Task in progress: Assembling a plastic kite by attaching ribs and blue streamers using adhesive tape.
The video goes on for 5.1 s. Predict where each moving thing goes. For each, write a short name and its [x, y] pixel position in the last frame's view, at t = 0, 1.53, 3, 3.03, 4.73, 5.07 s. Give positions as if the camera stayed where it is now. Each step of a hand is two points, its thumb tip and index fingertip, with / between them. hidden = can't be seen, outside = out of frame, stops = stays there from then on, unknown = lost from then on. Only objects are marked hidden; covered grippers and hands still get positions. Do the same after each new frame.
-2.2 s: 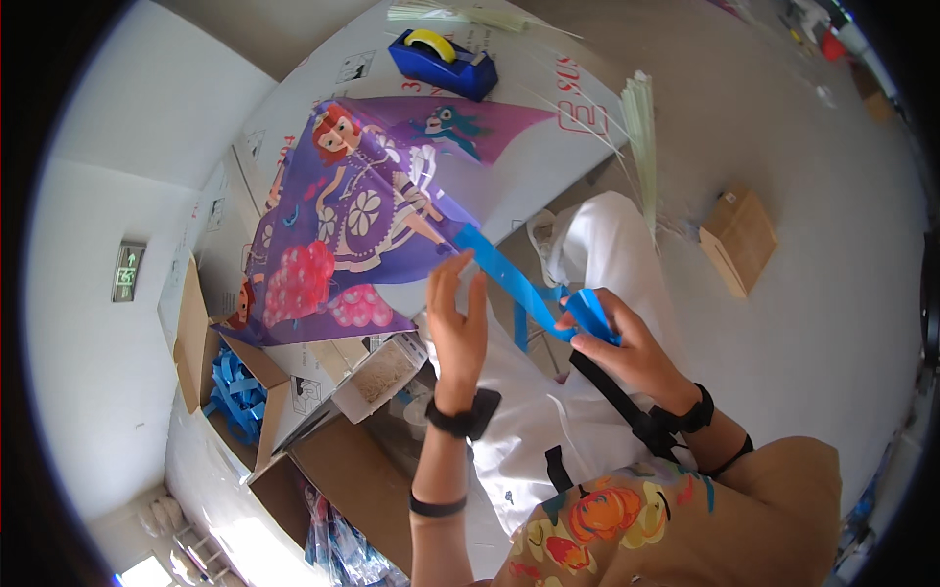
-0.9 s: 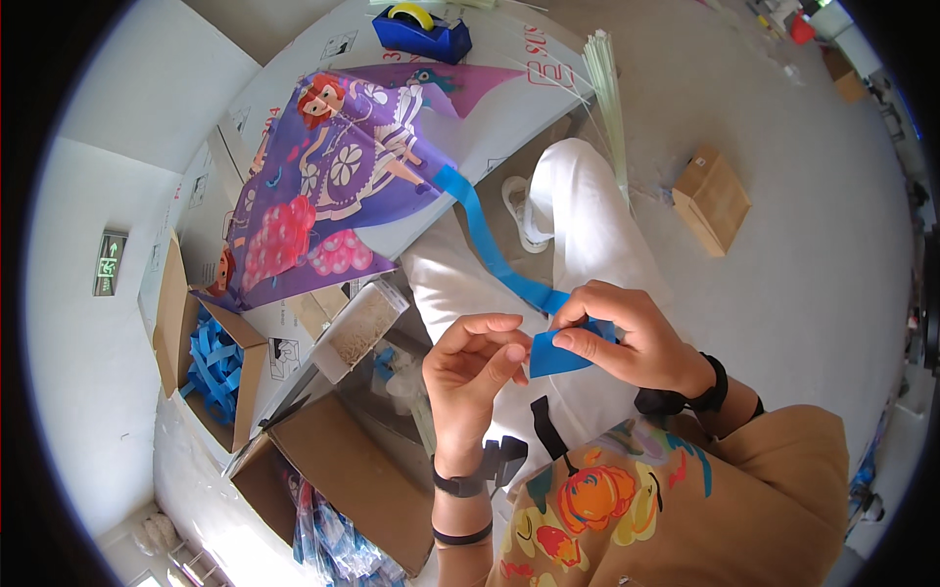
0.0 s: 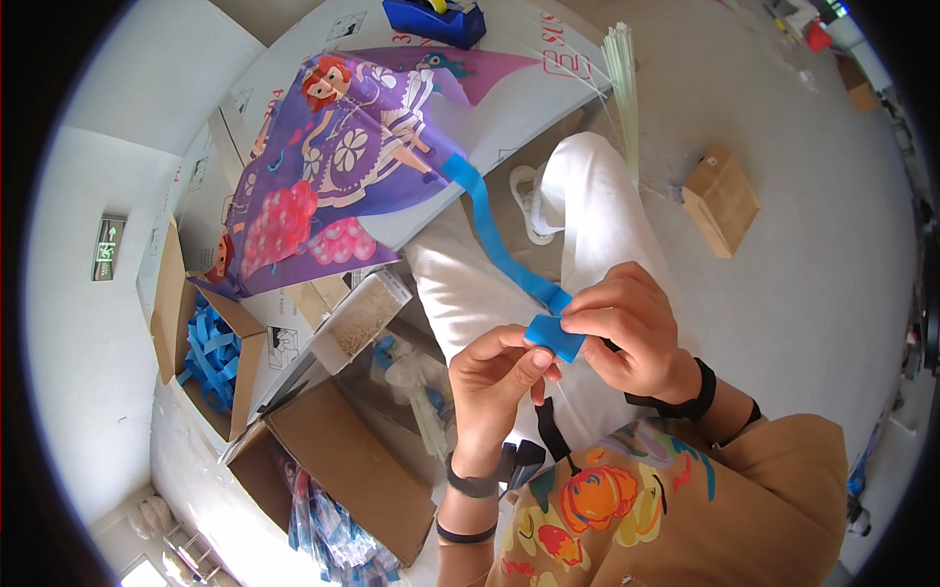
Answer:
blue plastic streamer: [555, 338] [450, 220] [456, 225] [456, 225] hidden [457, 216]
left hand: [543, 349]/[541, 337] [421, 225]/[409, 198] [421, 243]/[437, 197] [421, 243]/[437, 198] unknown
right hand: [578, 332]/[573, 322] [457, 226]/[458, 240] [459, 218]/[448, 204] [459, 219]/[448, 204] unknown

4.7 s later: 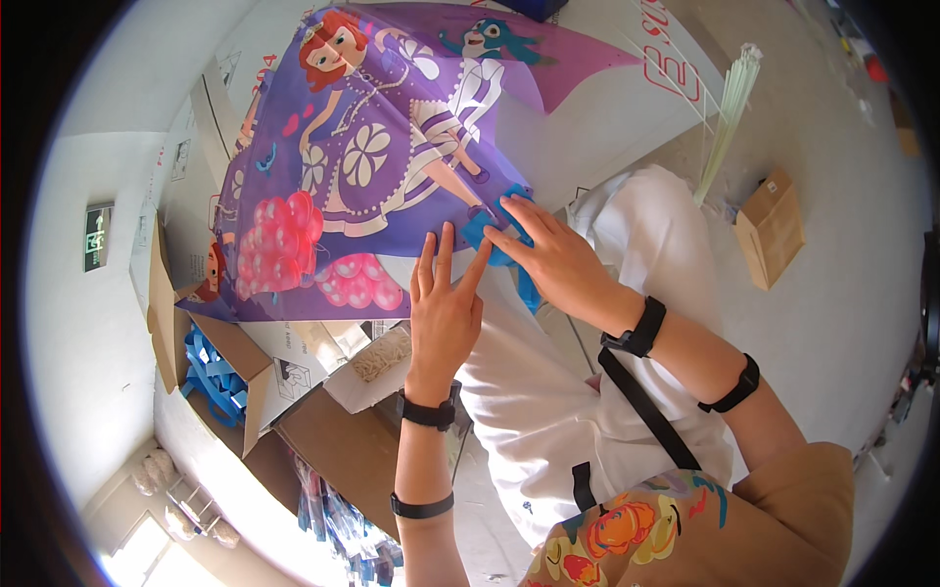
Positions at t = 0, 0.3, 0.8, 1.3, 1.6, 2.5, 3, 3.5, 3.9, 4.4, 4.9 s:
blue plastic streamer: hidden [508, 262] [499, 260] [487, 252] hidden hidden hidden [479, 242] [489, 248] stops

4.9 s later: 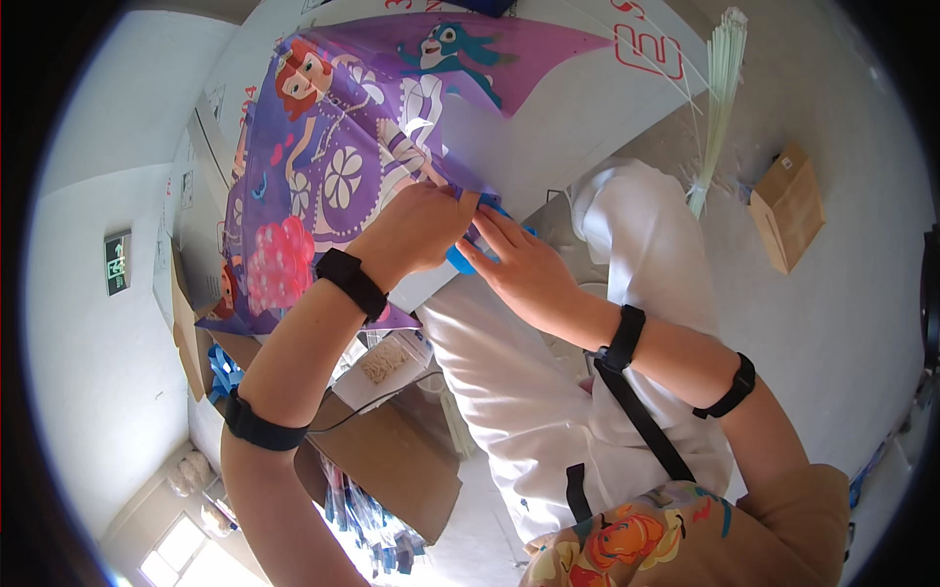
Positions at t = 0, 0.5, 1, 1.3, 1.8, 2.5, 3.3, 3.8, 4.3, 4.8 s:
blue plastic streamer: hidden hidden hidden hidden hidden hidden [347, 479] [616, 547] [662, 533] [682, 529]
left hand: [437, 229]/[462, 194] [451, 213]/[464, 189] [422, 215]/[415, 194] [449, 286]/[444, 231] [459, 271]/[439, 225] [253, 402]/[245, 397] [508, 510]/[500, 503] outside [642, 541]/[644, 533] [669, 535]/[670, 531]

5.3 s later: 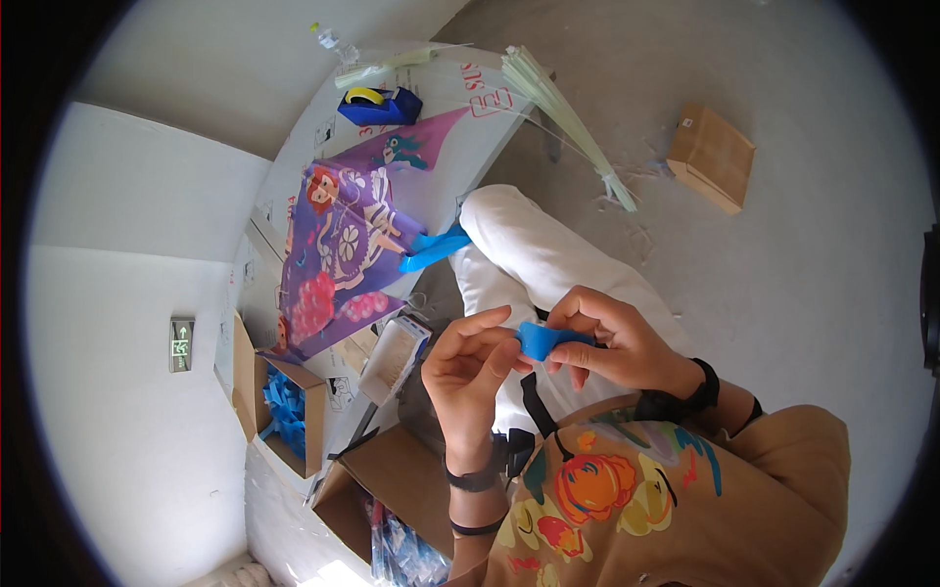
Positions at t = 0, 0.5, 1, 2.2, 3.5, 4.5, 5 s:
blue plastic streamer: [543, 340] [538, 343] [533, 341] [545, 326] [537, 326] [465, 149] [470, 168]
left hand: [509, 342]/[501, 308] [510, 347]/[495, 331] [501, 349]/[484, 320] [516, 343]/[479, 306] [503, 322]/[465, 279] [471, 197]/[448, 171] [469, 193]/[462, 169]
right hand: [556, 355]/[550, 334] [547, 361]/[534, 328] [544, 346]/[533, 328] [548, 340]/[538, 330] [548, 337]/[532, 331] [472, 150]/[472, 151] [478, 169]/[476, 166]

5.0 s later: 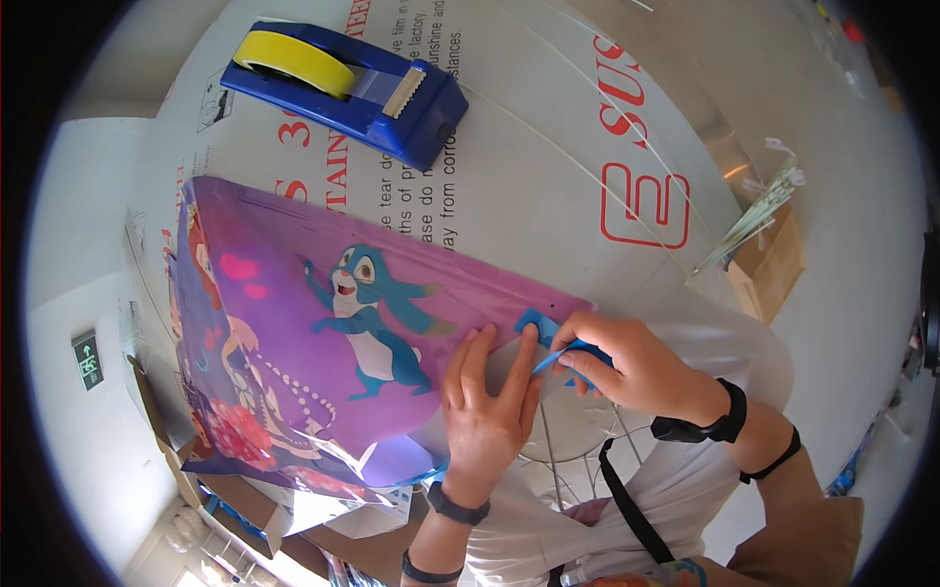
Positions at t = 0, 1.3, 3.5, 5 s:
blue plastic streamer: [545, 332] [520, 316] [491, 305] [506, 304]
left hand: [526, 376]/[529, 332] [389, 328]/[352, 253] [511, 324]/[521, 308] [462, 263]/[459, 237]
right hand: [568, 361]/[563, 347] [573, 361]/[574, 358] [554, 355]/[541, 338] [560, 357]/[554, 344]

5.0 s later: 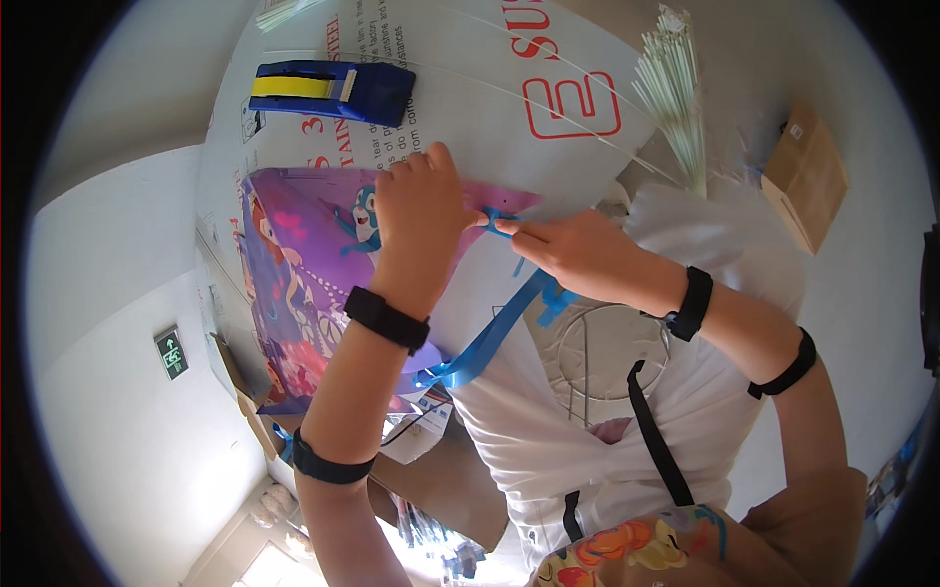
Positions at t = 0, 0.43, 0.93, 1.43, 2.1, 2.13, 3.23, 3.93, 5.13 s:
blue plastic streamer: [499, 223] [505, 223] [663, 266] stops
blue plastic streamer: hidden hidden [799, 282] [850, 522] [474, 553] [474, 552] [497, 554] [495, 555] [555, 501]
left hand: [446, 192]/[432, 171] [490, 273]/[486, 214] [503, 254]/[501, 200] [535, 452]/[529, 440] [463, 551]/[442, 537] [464, 550]/[443, 536] [486, 553]/[451, 523] [481, 546]/[449, 513] [355, 388]/[327, 376]

